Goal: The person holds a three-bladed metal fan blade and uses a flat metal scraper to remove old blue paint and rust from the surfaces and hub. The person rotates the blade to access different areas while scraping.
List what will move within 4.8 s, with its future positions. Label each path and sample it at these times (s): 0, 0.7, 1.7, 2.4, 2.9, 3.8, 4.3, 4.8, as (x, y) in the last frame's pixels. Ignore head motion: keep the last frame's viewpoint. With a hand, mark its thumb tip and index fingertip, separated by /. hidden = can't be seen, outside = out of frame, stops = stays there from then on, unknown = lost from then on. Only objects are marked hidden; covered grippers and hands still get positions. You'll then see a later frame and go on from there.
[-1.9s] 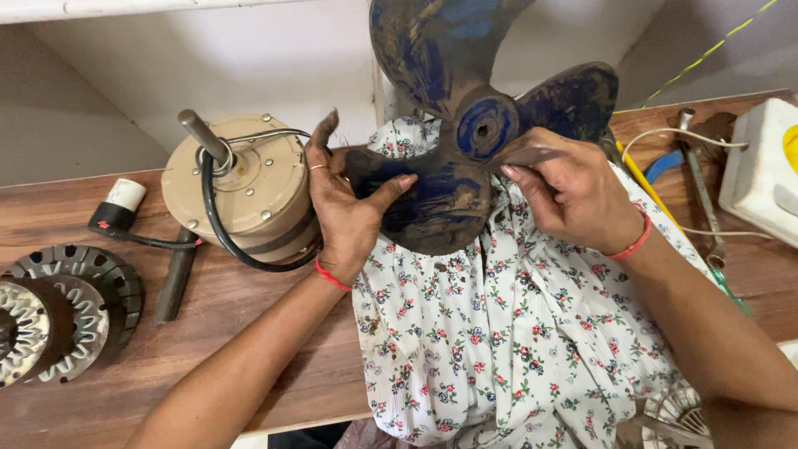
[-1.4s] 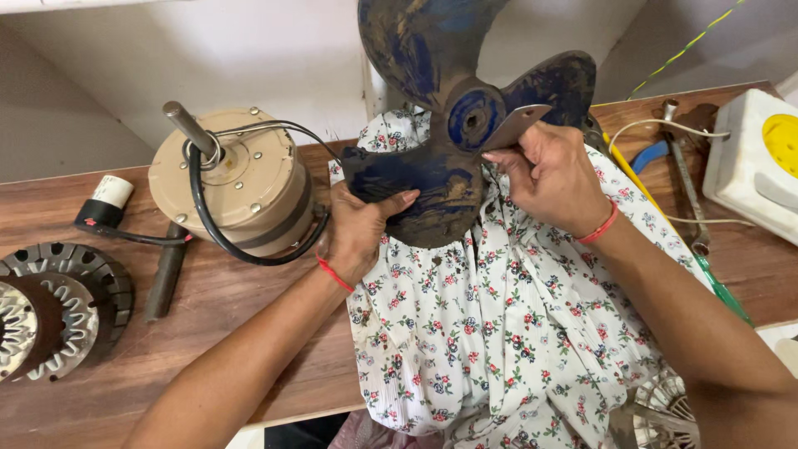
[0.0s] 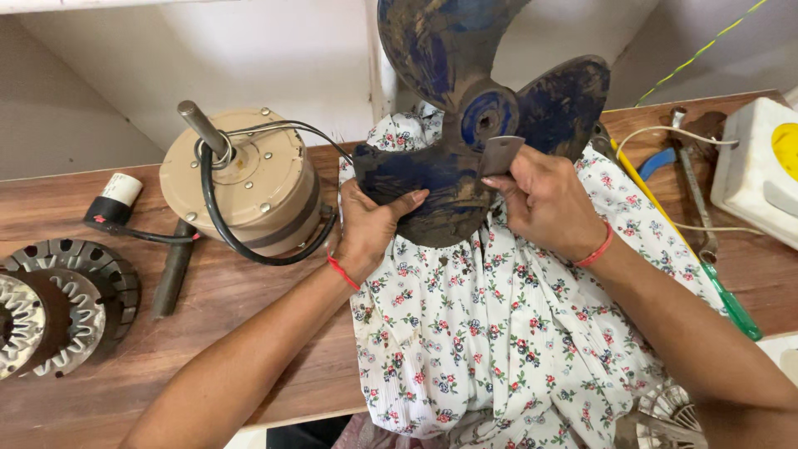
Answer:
flat metal scraper: (497, 160) (504, 140) (508, 143) (498, 156) (531, 137) (505, 161) (509, 155) (527, 142)
right hand: (492, 180)/(495, 171) (491, 167)/(493, 156) (495, 177)/(498, 170) (494, 190)/(495, 180) (511, 164)/(513, 154) (497, 185)/(498, 174) (499, 182)/(499, 171) (501, 166)/(506, 164)

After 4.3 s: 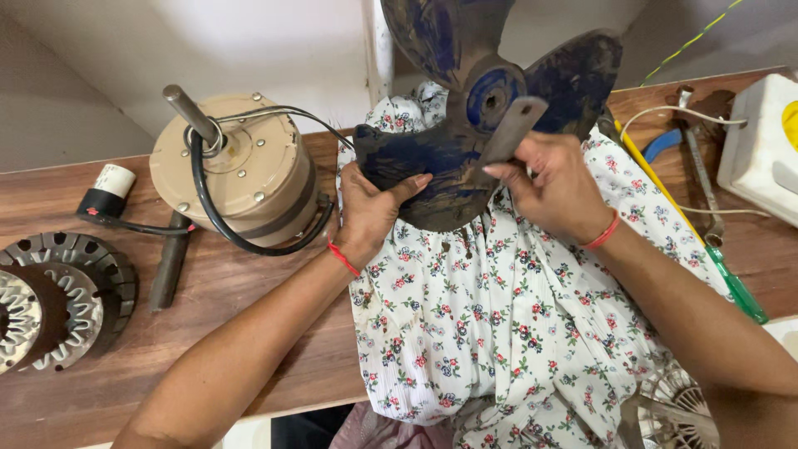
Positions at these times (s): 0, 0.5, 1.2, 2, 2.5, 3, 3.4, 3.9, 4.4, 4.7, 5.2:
three-bladed blue and rusty fan blade: (490, 102) (492, 101) (495, 104) (492, 101) (496, 102) (494, 102) (481, 60) (503, 67) (487, 189) stops
flat metal scraper: (507, 137) (527, 123) (534, 124) (519, 135) (606, 96) (648, 74) (739, 31) (741, 32) (691, 33) (629, 53) (596, 66)
left hand: (426, 181)/(415, 167) (429, 180)/(420, 167) (431, 180)/(421, 166) (430, 180)/(420, 168) (427, 179)/(419, 163) (417, 169)/(413, 156) (371, 136)/(365, 126) (392, 203)/(395, 158) (463, 304)/(478, 273) (471, 254)/(445, 208) (471, 225)/(435, 198)
right hand: (498, 166)/(498, 155) (500, 149)/(505, 147) (501, 143)/(504, 137) (496, 149)/(503, 147) (551, 119)/(555, 120) (588, 91)/(590, 101) (701, 30)/(705, 53) (684, 50)/(694, 49) (651, 54)/(650, 60) (589, 94)/(586, 88) (564, 110)/(562, 106)

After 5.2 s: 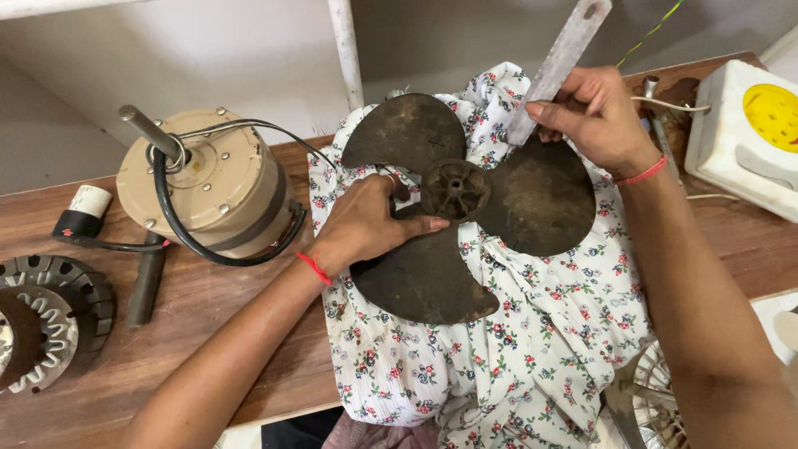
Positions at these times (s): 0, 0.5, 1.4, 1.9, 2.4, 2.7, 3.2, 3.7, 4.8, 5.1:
flat metal scraper: (557, 67) (487, 105) (477, 125) (469, 132) (479, 126) (463, 139) (466, 119) (468, 128) (455, 142) (447, 146)
left hand: (446, 230)/(411, 205) (461, 234)/(415, 182) (458, 236)/(421, 194) stops
right hand: (530, 111)/(529, 107) (473, 140)/(475, 130) (467, 148)/(474, 141) (464, 151)/(478, 149) (469, 147)/(472, 139) (461, 159)/(464, 149) (469, 150)/(468, 137) (471, 148)/(472, 140) (465, 160)/(483, 158) (453, 166)/(478, 165)

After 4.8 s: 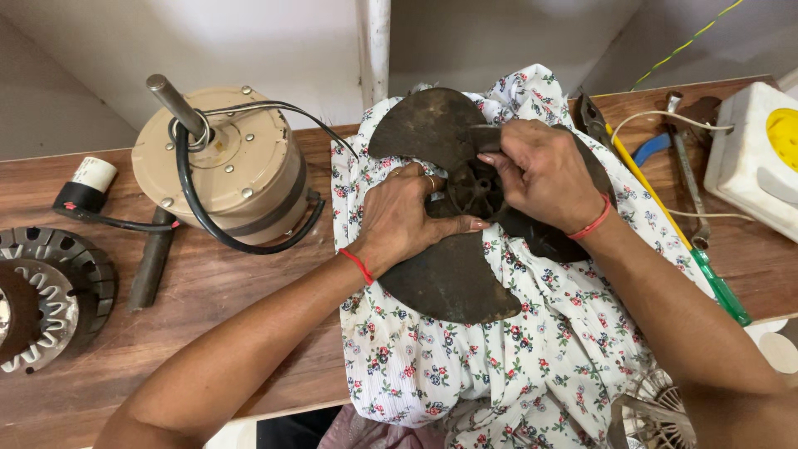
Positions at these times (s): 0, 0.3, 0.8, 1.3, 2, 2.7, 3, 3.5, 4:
flat metal scraper: (484, 140) (474, 144) (508, 124) (490, 143) (499, 139) (481, 139) (496, 123) (501, 141) (505, 142)
right hand: (492, 159)/(512, 158) (477, 164)/(504, 165) (493, 149)/(502, 144) (494, 166)/(487, 152) (483, 163)/(482, 157) (485, 142)/(481, 138) (481, 148)/(472, 147) (504, 149)/(494, 143) (517, 156)/(481, 156)

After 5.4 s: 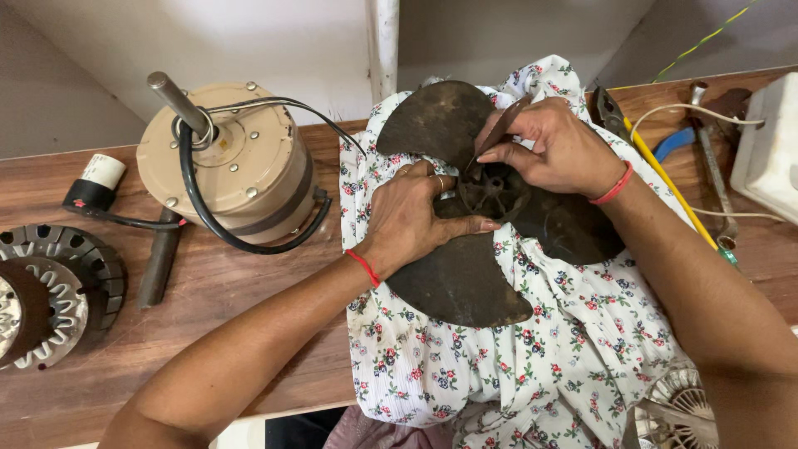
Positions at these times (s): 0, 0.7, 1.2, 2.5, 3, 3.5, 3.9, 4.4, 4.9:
flat metal scraper: (497, 131) (556, 95) (578, 143) (531, 114) (537, 114) (562, 113) (567, 131) (557, 128) (561, 124)
right hand: (487, 158)/(482, 152) (544, 128)/(538, 113) (556, 165)/(553, 153) (522, 153)/(529, 134) (519, 151)/(515, 142) (538, 152)/(545, 144) (543, 166)/(537, 152) (532, 171)/(536, 161) (530, 163)/(539, 157)

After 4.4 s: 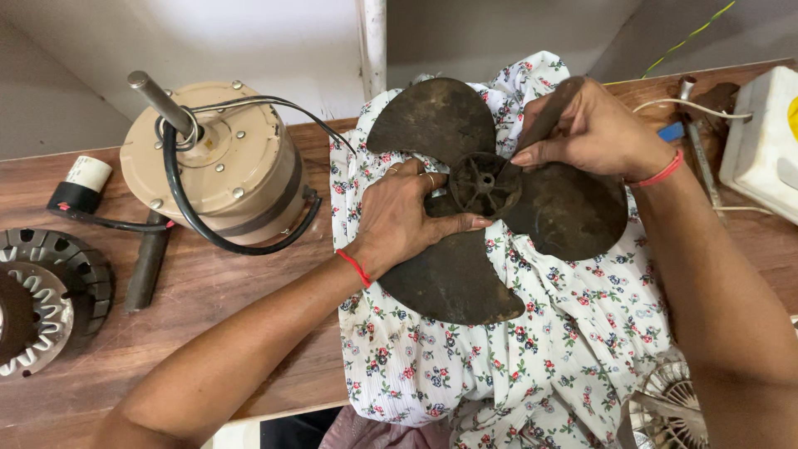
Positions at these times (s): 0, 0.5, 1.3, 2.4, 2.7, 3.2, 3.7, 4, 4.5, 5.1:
flat metal scraper: (544, 122) (547, 118) (534, 118) (545, 133) (542, 145) (522, 161) (557, 147) (551, 152) (535, 168) (564, 166)
right hand: (520, 166)/(524, 156) (517, 158)/(527, 152) (518, 153)/(519, 138) (519, 175)/(517, 159) (520, 183)/(525, 170) (512, 186)/(517, 170) (531, 184)/(537, 169) (542, 180)/(530, 165) (537, 186)/(515, 180) (565, 178)/(542, 170)

